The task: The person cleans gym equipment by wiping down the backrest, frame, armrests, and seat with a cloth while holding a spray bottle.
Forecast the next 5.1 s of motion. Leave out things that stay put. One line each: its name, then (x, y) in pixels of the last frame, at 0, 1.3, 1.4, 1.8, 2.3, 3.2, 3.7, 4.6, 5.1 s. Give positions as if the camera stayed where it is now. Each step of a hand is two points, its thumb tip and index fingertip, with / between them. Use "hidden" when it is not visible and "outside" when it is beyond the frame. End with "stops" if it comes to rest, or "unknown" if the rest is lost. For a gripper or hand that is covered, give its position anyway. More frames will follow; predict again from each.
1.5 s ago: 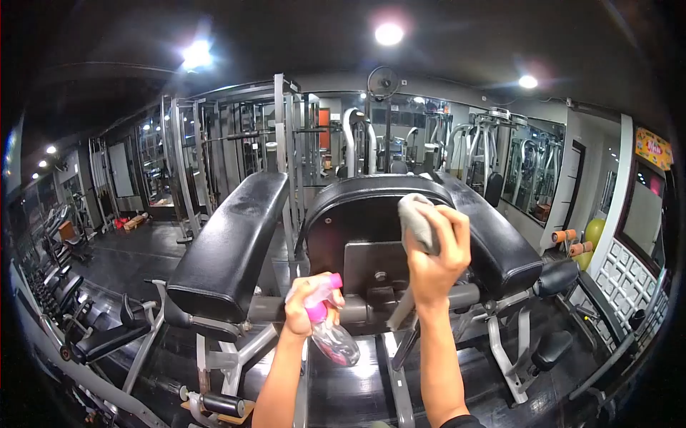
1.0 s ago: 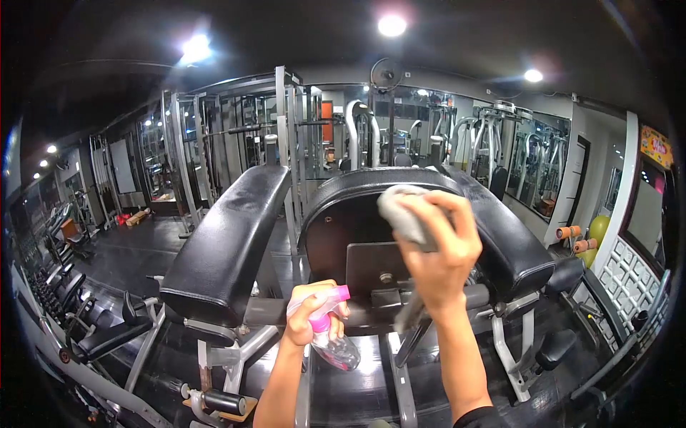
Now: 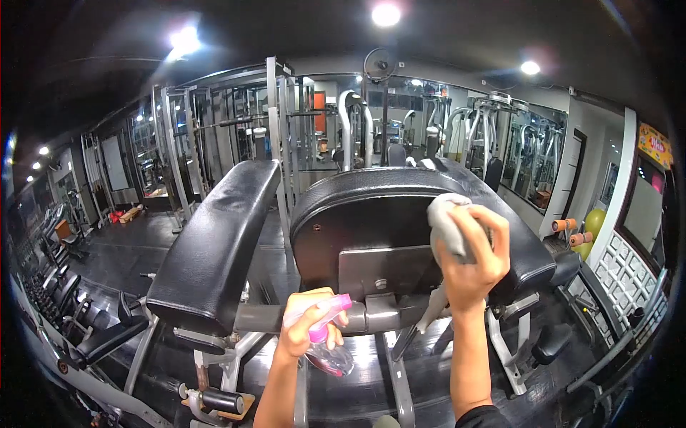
clear spray bottle with pink nozzle: (325, 340) (335, 345) (336, 345) (335, 346) (335, 343) (329, 342) (322, 337) (314, 349) (291, 353)
gray cleaning cloth: (448, 228) (440, 275) (454, 264) (425, 296) (412, 282) (393, 272) (401, 277) (341, 289) (313, 278)
left hand: (322, 302)/(340, 318) (339, 305)/(350, 314) (341, 303)/(350, 314) (335, 303)/(348, 312) (333, 303)/(347, 310) (313, 305)/(337, 311) (285, 296)/(320, 307) (278, 311)/(315, 320) (252, 321)/(290, 331)
right hand: (438, 233)/(450, 210) (438, 281)/(444, 267) (447, 265)/(458, 249) (430, 301)/(425, 291) (413, 288)/(412, 275) (400, 279)/(391, 265) (400, 280)/(397, 265) (358, 294)/(334, 282) (338, 286)/(304, 272)

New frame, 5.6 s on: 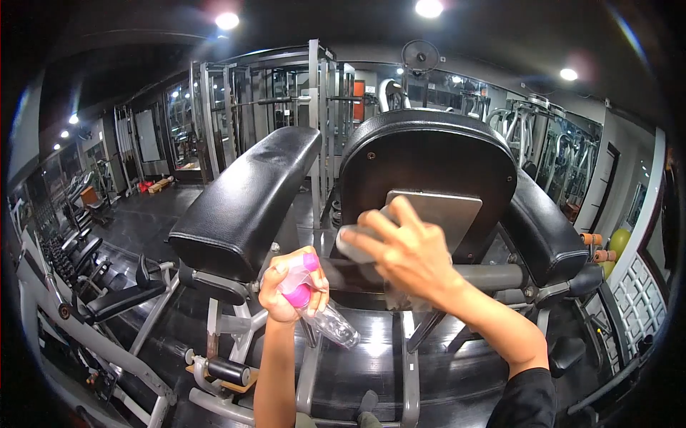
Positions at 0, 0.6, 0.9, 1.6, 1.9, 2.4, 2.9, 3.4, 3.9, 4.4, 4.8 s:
clear spray bottle with pink nozzle: (313, 305) (312, 306) (319, 307) (326, 306) (334, 304) (342, 306) (344, 305) (343, 306) (360, 330) (399, 337) (400, 342)
gray cleaning cloth: (357, 245) (399, 234) (382, 264) (416, 266) (445, 251) (468, 243) (479, 242) (474, 258) (471, 320) (431, 357) (435, 324)
left hand: (274, 260)/(316, 287) (275, 264)/(316, 289) (294, 268)/(326, 285) (322, 271)/(339, 286) (338, 269)/(350, 285) (349, 270)/(354, 283) (350, 269)/(352, 283) (346, 273)/(360, 273) (379, 307)/(376, 317) (411, 323)/(406, 332) (410, 329)/(408, 335)
right hand: (380, 250)/(349, 233) (421, 240)/(397, 225) (404, 260)/(382, 250) (431, 271)/(413, 259) (458, 259)/(442, 237) (473, 250)/(470, 231) (483, 247)/(481, 230) (482, 266)/(475, 249) (461, 323)/(472, 305) (431, 353)/(446, 343) (440, 316)/(452, 312)

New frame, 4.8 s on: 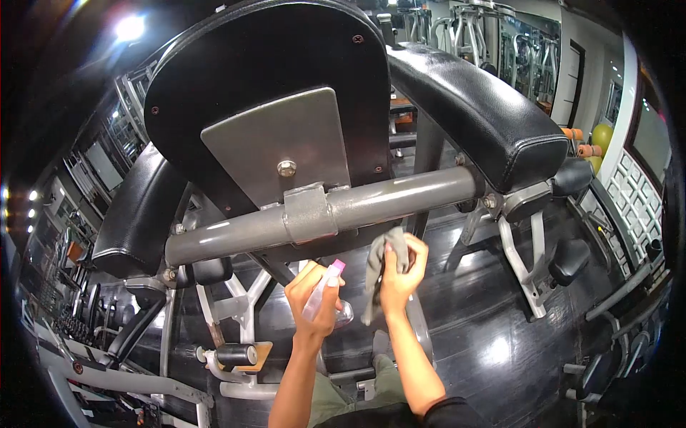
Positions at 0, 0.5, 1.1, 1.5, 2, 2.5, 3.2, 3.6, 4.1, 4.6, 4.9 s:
clear spray bottle with pink nozzle: (328, 296) (324, 306) (319, 308) (319, 306) (319, 306) (319, 307) (320, 307) (315, 308) (293, 316) (276, 323) (277, 323)
gray cleaning cloth: (384, 260) (385, 242) (389, 242) (360, 253) (360, 255) (362, 259) (390, 256) (347, 266) (328, 272) (332, 267) (357, 267)
left hand: (334, 279)/(339, 285) (329, 284)/(335, 292) (319, 287)/(328, 294) (318, 282)/(328, 291) (319, 284)/(329, 293) (318, 283)/(329, 295) (320, 284)/(329, 296) (309, 285)/(321, 295) (281, 293)/(297, 301) (267, 300)/(282, 307) (268, 299)/(282, 308)
right hand: (388, 249)/(400, 242) (373, 236)/(386, 226) (374, 234)/(387, 228) (358, 248)/(364, 233) (354, 254)/(361, 241) (357, 259)/(364, 246) (390, 243)/(400, 237) (339, 267)/(345, 256) (319, 271)/(325, 258) (325, 263)/(330, 249) (330, 251)/(341, 246)

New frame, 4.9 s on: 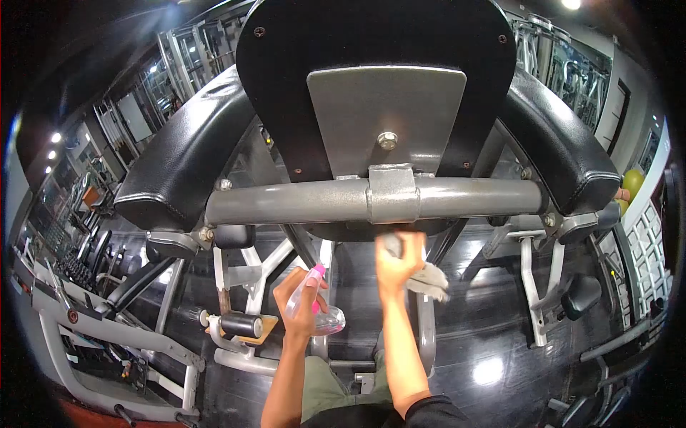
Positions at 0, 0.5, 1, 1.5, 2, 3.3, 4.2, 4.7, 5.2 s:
clear spray bottle with pink nozzle: (316, 304) (316, 303) (328, 303) (320, 304) (295, 308) (282, 313) (305, 310) (326, 311) (310, 294)
gray cleaning cloth: (405, 258) (397, 243) (365, 240) (348, 236) (323, 245) (367, 249) (371, 262) (387, 289) (355, 283)
left hand: (313, 277)/(323, 288) (313, 276)/(323, 288) (324, 276)/(335, 287) (315, 278)/(327, 289) (280, 283)/(298, 290) (270, 288)/(288, 296) (300, 282)/(313, 291) (323, 284)/(335, 295) (317, 282)/(325, 288)
right hand: (380, 237)/(393, 234) (381, 231)/(397, 228) (353, 238)/(366, 227) (332, 225)/(350, 212) (312, 240)/(318, 227) (363, 247)/(366, 234) (364, 262)/(370, 251) (392, 277)/(393, 263) (357, 272)/(359, 262)

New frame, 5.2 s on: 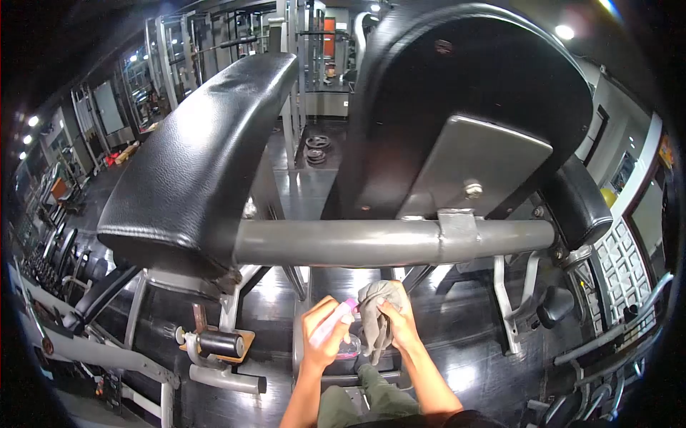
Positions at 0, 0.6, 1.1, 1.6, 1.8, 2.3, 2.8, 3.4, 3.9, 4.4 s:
clear spray bottle with pink nozzle: (338, 327) (367, 337) (500, 329) (573, 308) (580, 313) (578, 336) (571, 300) (543, 242) (551, 252) (588, 268)
gray cleaning cloth: (374, 310) (427, 345) (527, 344) (561, 342) (565, 363) (575, 390) (579, 334) (550, 250) (528, 234) (555, 243)
left hand: (348, 316)/(350, 320) (384, 336)/(385, 331) (514, 326)/(511, 327) (581, 307)/(577, 307) (585, 312)/(582, 314) (584, 337)/(580, 339) (576, 302)/(573, 304) (548, 239)/(543, 241) (549, 245)/(546, 248) (588, 261)/(583, 266)
right hand: (377, 301)/(376, 289) (433, 333)/(435, 318) (534, 336)/(533, 330) (569, 336)/(565, 327) (571, 361)/(569, 355) (578, 385)/(580, 380) (581, 328)/(581, 327) (550, 249)/(547, 245) (527, 235)/(522, 230) (554, 251)/(556, 237)

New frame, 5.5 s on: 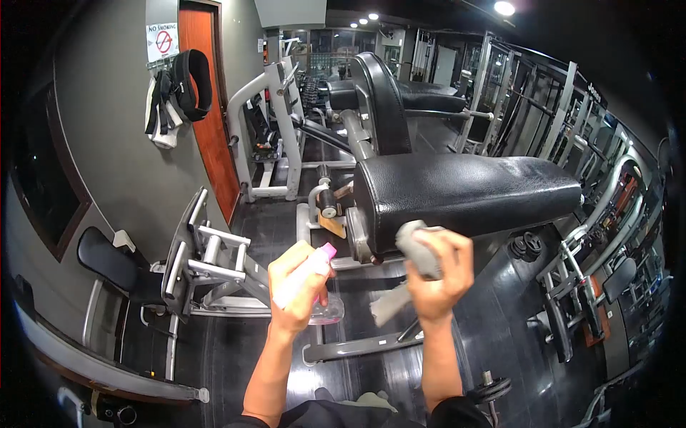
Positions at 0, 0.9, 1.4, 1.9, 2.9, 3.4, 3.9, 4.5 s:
clear spray bottle with pink nozzle: (317, 289) (334, 295) (349, 300) (372, 312) (445, 289) (435, 313) (447, 305) (453, 304)
gray cleaning cloth: (416, 255) (388, 259) (400, 247) (407, 250) (499, 238) (473, 243) (463, 240) (469, 246)
left hand: (324, 265)/(329, 271) (339, 274)/(343, 279) (356, 285)/(356, 287) (377, 295)/(374, 296) (451, 264)/(441, 273) (436, 294)/(428, 292) (452, 288)/(438, 284) (458, 289)/(444, 289)
right hand: (410, 256)/(418, 234) (380, 268)/(383, 247) (395, 258)/(396, 234) (402, 265)/(409, 237) (486, 243)/(505, 222) (469, 253)/(482, 224) (456, 257)/(470, 227) (465, 258)/(480, 231)

